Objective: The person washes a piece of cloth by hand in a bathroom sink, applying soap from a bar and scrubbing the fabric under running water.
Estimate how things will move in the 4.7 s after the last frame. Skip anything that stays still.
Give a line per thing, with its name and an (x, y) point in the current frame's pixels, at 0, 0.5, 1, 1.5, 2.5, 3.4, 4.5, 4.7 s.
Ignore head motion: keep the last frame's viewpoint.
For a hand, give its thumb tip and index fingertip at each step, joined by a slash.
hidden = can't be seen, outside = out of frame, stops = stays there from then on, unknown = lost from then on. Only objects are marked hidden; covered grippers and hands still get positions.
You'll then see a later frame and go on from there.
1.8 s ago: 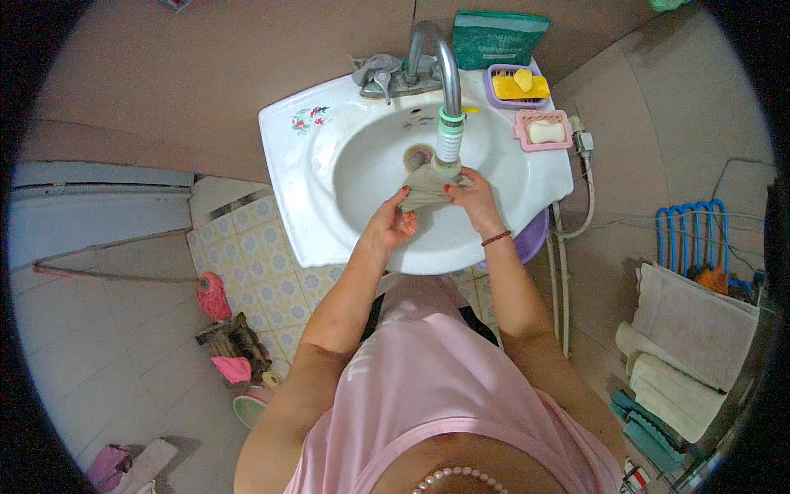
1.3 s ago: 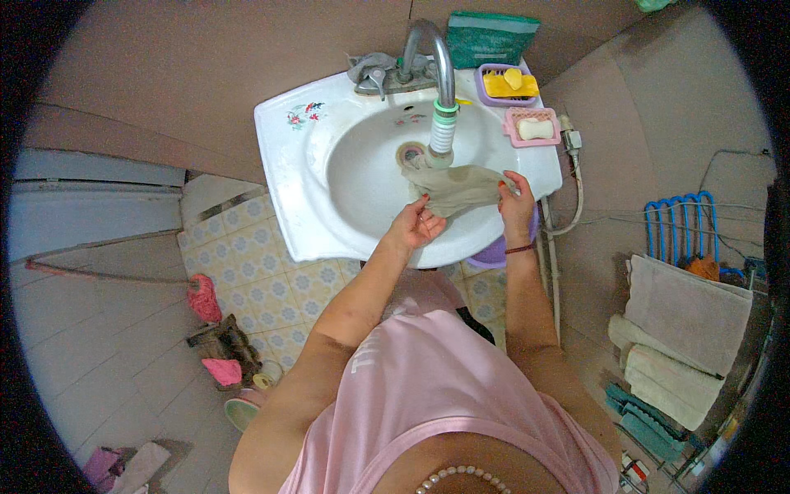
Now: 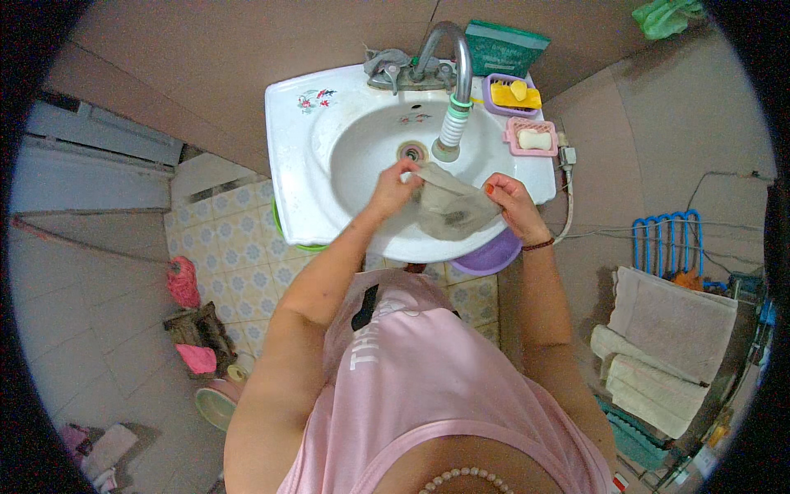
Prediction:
gray-green cloth garment: (453, 205) (434, 188) (382, 161) (381, 183) (400, 177) (391, 168) (389, 218) (375, 195)
small yellow soap bar: (518, 90) (518, 90) (518, 90) (518, 90) (492, 146) hidden hidden hidden
left hand: (421, 180)/(419, 174) (411, 170)/(402, 170) (372, 156)/(391, 161) (404, 158)/(402, 151) (433, 190)/(420, 156) (384, 146)/(401, 148) (420, 181)/(419, 162) (418, 183)/(418, 161)
right hand: (484, 191)/(484, 192) (469, 183)/(469, 179) (411, 199)/(412, 194) (419, 217)/(420, 213) (490, 145)/(493, 136) (406, 218)/(411, 210) (383, 178)/(378, 165) (378, 180)/(371, 160)

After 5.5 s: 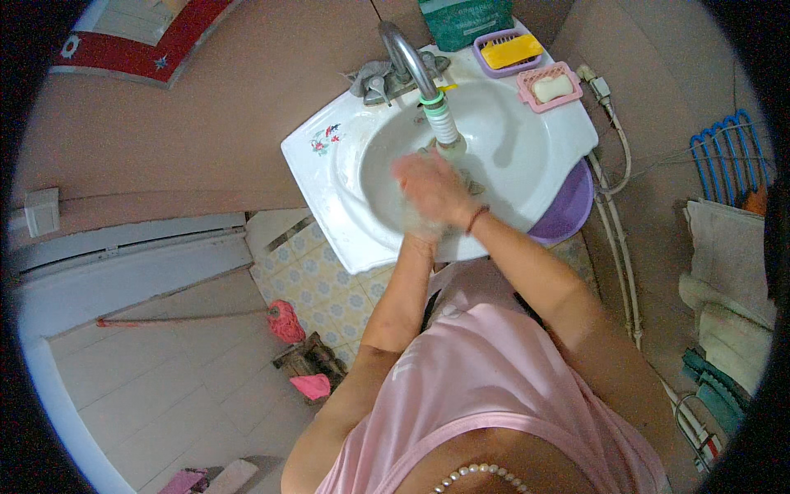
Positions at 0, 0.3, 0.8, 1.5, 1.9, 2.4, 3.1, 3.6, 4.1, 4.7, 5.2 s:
gray-green cloth garment: (421, 214) (423, 181) (421, 204) (434, 178) (437, 183) (405, 187) (421, 207) (426, 186) (398, 189) (411, 184) (419, 185)
left hand: (451, 188)/(440, 165) (430, 193)/(423, 174) (458, 186)/(450, 164) (413, 177)/(434, 165) (402, 173)/(426, 160) (381, 172)/(406, 157) (397, 170)/(412, 155) (398, 203)/(399, 182) (413, 179)/(415, 165) (431, 180)/(427, 171) (432, 189)/(429, 182)
right hand: (413, 181)/(405, 166) (396, 222)/(391, 195) (427, 175)/(419, 164) (421, 214)/(428, 208) (399, 238)/(407, 231) (385, 252)/(386, 241) (417, 170)/(410, 155) (398, 202)/(396, 181) (405, 193)/(396, 177) (391, 207)/(401, 202) (390, 213)/(397, 212)

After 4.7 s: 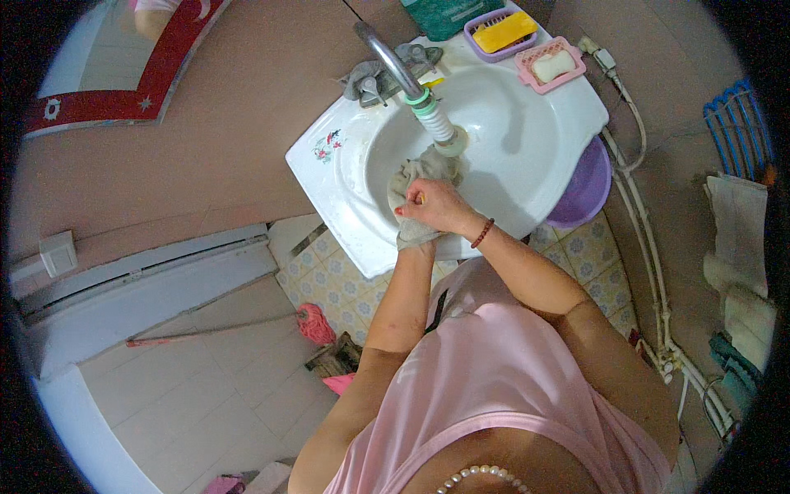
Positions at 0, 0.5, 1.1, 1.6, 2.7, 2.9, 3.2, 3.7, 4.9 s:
gray-green cloth garment: (420, 182) (428, 181) (414, 186) (419, 174) (411, 204) (426, 210) (406, 207) (422, 215) (418, 189)
left hand: (440, 176)/(435, 166) (441, 185)/(438, 178) (439, 179)/(434, 170) (417, 193)/(408, 176) (447, 192)/(434, 170) (445, 191)/(437, 169) (417, 184)/(422, 163) (434, 185)/(431, 164) (417, 185)/(428, 183)
right hand: (402, 207)/(411, 201) (401, 213)/(408, 211) (377, 259)/(384, 250) (400, 196)/(395, 177) (409, 196)/(412, 186) (430, 174)/(426, 168) (418, 181)/(410, 164) (418, 172)/(413, 159) (419, 233)/(420, 221)

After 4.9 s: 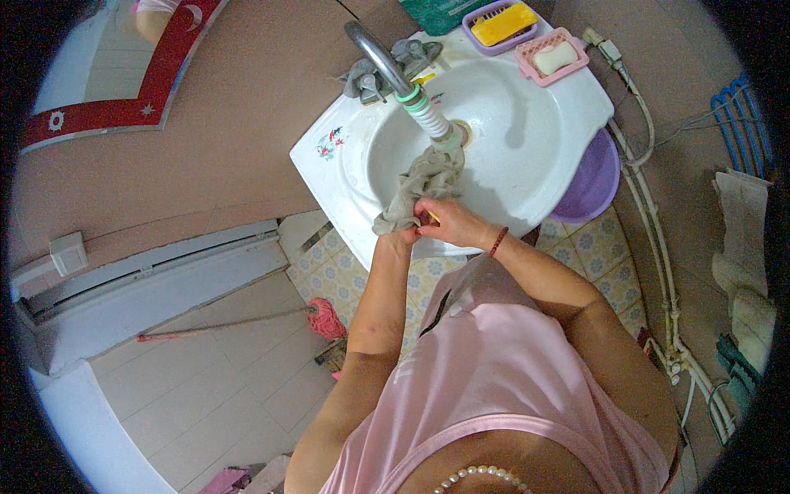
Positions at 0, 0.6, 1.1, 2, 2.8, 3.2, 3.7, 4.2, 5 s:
gray-green cloth garment: (420, 185) (414, 188) (411, 184) (420, 209) (418, 200) (422, 203) (413, 188) (423, 173) (412, 175)
small yellow soap bar: (433, 217) hidden hidden hidden (436, 166) (449, 159) (434, 221) hidden hidden
left hand: (418, 181)/(430, 179) (394, 193)/(406, 174) (400, 202)/(409, 185) (432, 191)/(447, 175) (420, 187)/(438, 178) (407, 195)/(428, 184) (402, 188)/(416, 180) (429, 179)/(429, 166) (423, 173)/(417, 157)
right hand: (420, 229)/(421, 218) (382, 277)/(379, 264) (395, 219)/(386, 201) (425, 181)/(421, 172) (440, 180)/(436, 178) (440, 168)/(441, 160) (424, 238)/(425, 226) (396, 211)/(388, 201) (408, 178)/(398, 163)

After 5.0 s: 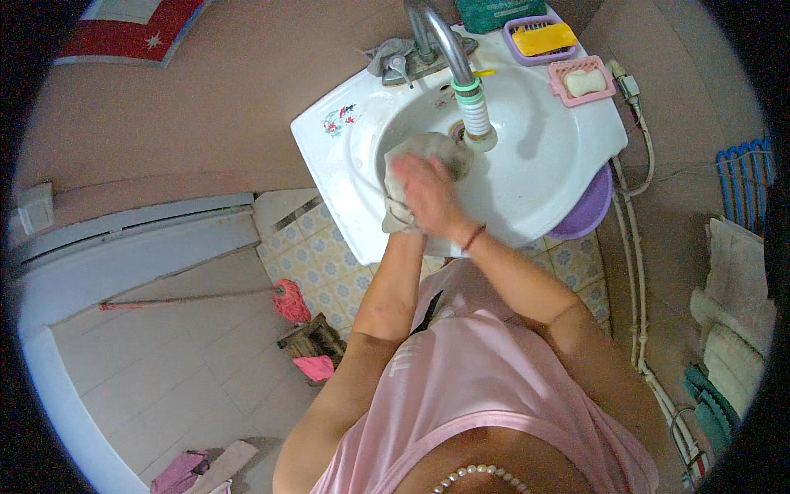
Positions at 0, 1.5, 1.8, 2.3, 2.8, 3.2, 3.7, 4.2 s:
gray-green cloth garment: (422, 167) (409, 171) (434, 200) (399, 181) (390, 195) (396, 195) (396, 196) (411, 196)
small yellow soap bar: hidden hidden hidden (458, 130) (453, 134) (445, 163) hidden hidden
left hand: (434, 168)/(429, 149) (392, 148)/(409, 125) (419, 155)/(442, 136) (412, 168)/(417, 150) (421, 180)/(413, 163) (427, 177)/(425, 162) (387, 166)/(410, 151) (380, 163)/(412, 148)
right hand: (420, 169)/(412, 152) (429, 158)/(429, 146) (440, 141)/(438, 128) (456, 169)/(453, 157) (459, 134)/(462, 124) (445, 160)/(439, 150) (415, 171)/(410, 153) (435, 159)/(427, 143)

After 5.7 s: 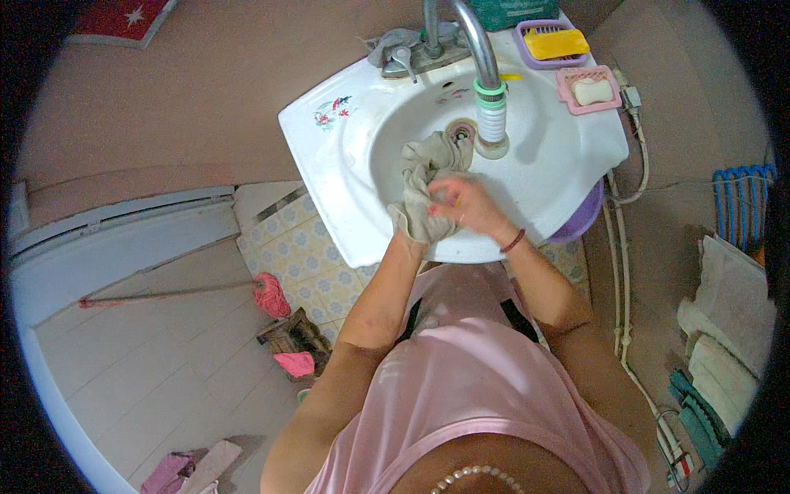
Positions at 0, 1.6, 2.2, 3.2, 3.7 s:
small yellow soap bar: hidden hidden hidden (431, 209) (400, 229)
left hand: (438, 183)/(442, 167) (465, 200)/(460, 173) (421, 186)/(432, 167) (416, 170)/(440, 156) (418, 178)/(435, 164)
right hand: (438, 195)/(443, 185) (430, 181)/(426, 165) (418, 202)/(414, 184) (422, 205)/(429, 200) (388, 235)/(394, 231)

